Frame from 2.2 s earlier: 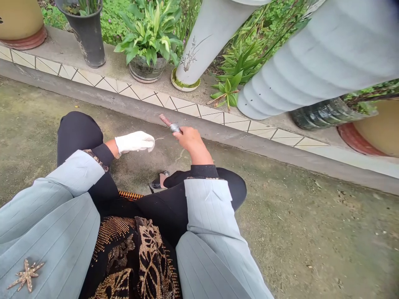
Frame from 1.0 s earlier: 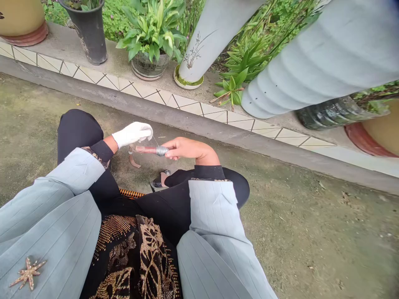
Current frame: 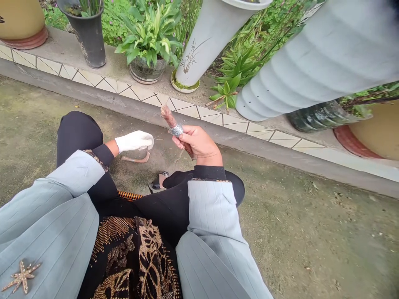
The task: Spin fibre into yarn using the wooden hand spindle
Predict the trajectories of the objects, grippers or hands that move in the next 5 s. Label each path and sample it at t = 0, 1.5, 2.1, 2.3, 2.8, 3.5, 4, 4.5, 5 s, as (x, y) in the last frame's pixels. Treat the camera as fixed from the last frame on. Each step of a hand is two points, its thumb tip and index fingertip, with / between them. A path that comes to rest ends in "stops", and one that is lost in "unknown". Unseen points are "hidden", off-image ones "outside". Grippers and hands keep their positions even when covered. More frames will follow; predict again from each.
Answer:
straight wooden stick wound with grey yarn: (177, 131) (159, 161) (182, 128) (170, 142) (183, 124) (159, 153) (162, 140) (157, 155) (178, 108)
curved wooden hand spindle: (137, 159) (144, 161) (137, 161) (139, 160) (141, 154) (138, 157) (135, 154) (138, 149) (137, 149)
left hand: (153, 145)/(150, 149) (152, 150)/(150, 153) (152, 150)/(149, 154) (151, 148)/(148, 152) (153, 146)/(149, 152) (148, 135)/(147, 140) (154, 147)/(149, 152) (149, 139)/(146, 142) (158, 133)/(154, 138)
right hand: (176, 138)/(177, 141) (160, 164)/(162, 164) (179, 132)/(182, 137) (168, 147)/(172, 150) (178, 124)/(178, 131) (159, 159)/(165, 160) (160, 146)/(165, 149) (158, 158)/(161, 159) (173, 113)/(176, 117)

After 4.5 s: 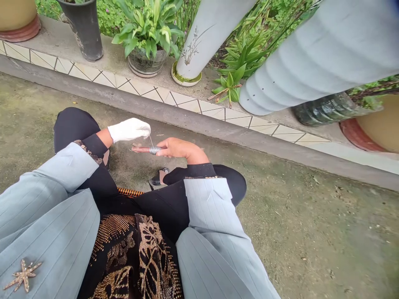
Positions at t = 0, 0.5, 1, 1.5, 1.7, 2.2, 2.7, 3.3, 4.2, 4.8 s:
straight wooden stick wound with grey yarn: (156, 151) (178, 102) (170, 120) (179, 118) (167, 141) (189, 107) (179, 114) (188, 113) (174, 117) (172, 118)
curved wooden hand spindle: (137, 145) (135, 146) (141, 140) (142, 135) (141, 138) (137, 142) (140, 138) (149, 140) (145, 145) (144, 144)
left hand: (148, 135)/(145, 139) (157, 129)/(153, 134) (165, 119)/(159, 124) (164, 125)/(160, 131) (160, 124)/(157, 128) (162, 126)/(157, 132) (162, 119)/(158, 126) (158, 124)/(152, 130) (161, 133)/(155, 137) (164, 126)/(157, 133)
right hand: (158, 154)/(161, 156) (173, 108)/(176, 112) (169, 125)/(172, 130) (176, 123)/(181, 127) (167, 145)/(174, 147) (184, 108)/(186, 116) (179, 117)/(181, 124) (184, 117)/(188, 123) (170, 120)/(176, 127) (167, 122)/(175, 129)

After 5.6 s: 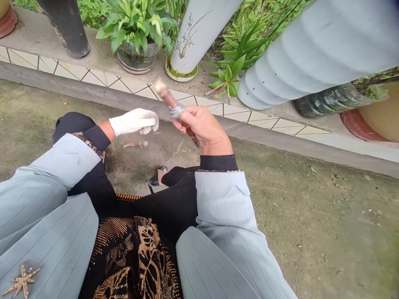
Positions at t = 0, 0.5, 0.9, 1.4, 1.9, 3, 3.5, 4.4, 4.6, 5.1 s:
straight wooden stick wound with grey yarn: (178, 113) (169, 130) (162, 131) (160, 141) (156, 144) (190, 107) (159, 148) (163, 133) (186, 105) (159, 146)
curved wooden hand spindle: (135, 145) (137, 148) (134, 145) (132, 150) (129, 148) (136, 152) (130, 153) (132, 151) (134, 151) (136, 154)
left hand: (158, 125)/(155, 132) (153, 134)/(150, 140) (155, 131)/(152, 136) (153, 136)/(149, 139) (154, 133)/(150, 136) (160, 135)/(154, 140) (153, 134)/(148, 137) (157, 131)/(152, 135) (158, 131)/(153, 136) (150, 134)/(146, 138)
right hand: (173, 111)/(175, 124) (163, 134)/(175, 139) (160, 132)/(166, 139) (156, 143)/(168, 146) (155, 148)/(166, 151) (190, 92)/(184, 111) (159, 155)/(172, 155) (161, 133)/(166, 140) (184, 92)/(178, 110) (158, 152)/(169, 152)

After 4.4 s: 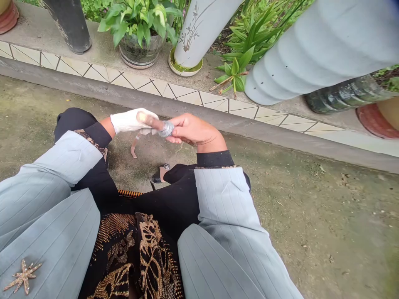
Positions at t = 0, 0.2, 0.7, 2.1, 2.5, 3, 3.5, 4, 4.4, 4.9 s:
straight wooden stick wound with grey yarn: (166, 129) (191, 99) (162, 142) (175, 115) (152, 156) (152, 137) (147, 169) (163, 133) (149, 147) (158, 136)
curved wooden hand spindle: (134, 147) (137, 147) (138, 150) (141, 147) (132, 147) hidden hidden hidden (135, 158) (125, 161)
left hand: (160, 127)/(154, 131) (161, 126)/(155, 132) (153, 130)/(149, 134) (154, 143)/(150, 146) (146, 140)/(142, 143) (142, 154)/(137, 159) (140, 161)/(137, 162) (142, 154)/(139, 159) (140, 145)/(139, 150) (141, 150)/(139, 154)
right hand: (164, 128)/(169, 135) (188, 86)/(182, 105) (160, 148)/(172, 148) (169, 117)/(175, 125) (155, 163)/(160, 162) (150, 141)/(154, 144) (147, 173)/(153, 173) (162, 137)/(164, 137) (149, 156)/(148, 155) (160, 142)/(160, 142)

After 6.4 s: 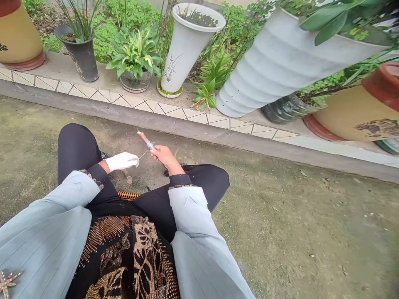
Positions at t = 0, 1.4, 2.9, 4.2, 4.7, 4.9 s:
straight wooden stick wound with grey yarn: (151, 146) (143, 170) (146, 173) (151, 146) (164, 132) (160, 136)
curved wooden hand spindle: (127, 174) (126, 167) (128, 170) (136, 164) (128, 164) (114, 170)
left hand: (138, 163)/(137, 167) (136, 158)/(133, 163) (135, 155)/(133, 160) (139, 158)/(136, 164) (137, 152)/(136, 158) (140, 165)/(137, 170)
right hand: (149, 151)/(151, 153) (147, 173)/(147, 175) (151, 175)/(151, 177) (152, 150)/(152, 153) (159, 137)/(159, 140) (157, 140)/(157, 142)

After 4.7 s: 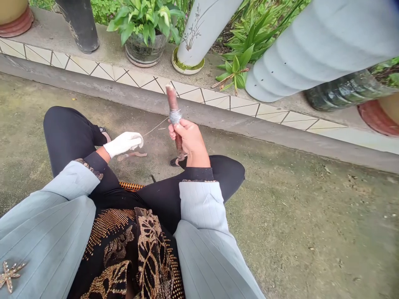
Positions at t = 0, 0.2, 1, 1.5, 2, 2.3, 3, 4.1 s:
straight wooden stick wound with grey yarn: (176, 119) (169, 123) (162, 129) (151, 146) (158, 139) (153, 149) (156, 142) (153, 151)
curved wooden hand spindle: (132, 154) (117, 162) (123, 165) (128, 160) (135, 157) (135, 158) (136, 156) (133, 162)
left hand: (142, 142)/(141, 148) (146, 157)/(141, 162) (145, 153)/(141, 158) (142, 143)/(140, 147) (141, 141)/(139, 147) (141, 139)/(139, 143) (141, 143)/(139, 148) (143, 144)/(140, 148)
right hand: (170, 126)/(169, 129) (166, 128)/(166, 130) (161, 135)/(163, 138) (152, 154)/(154, 154) (159, 145)/(159, 146) (155, 157)/(154, 157) (158, 146)/(158, 146) (156, 155)/(157, 157)

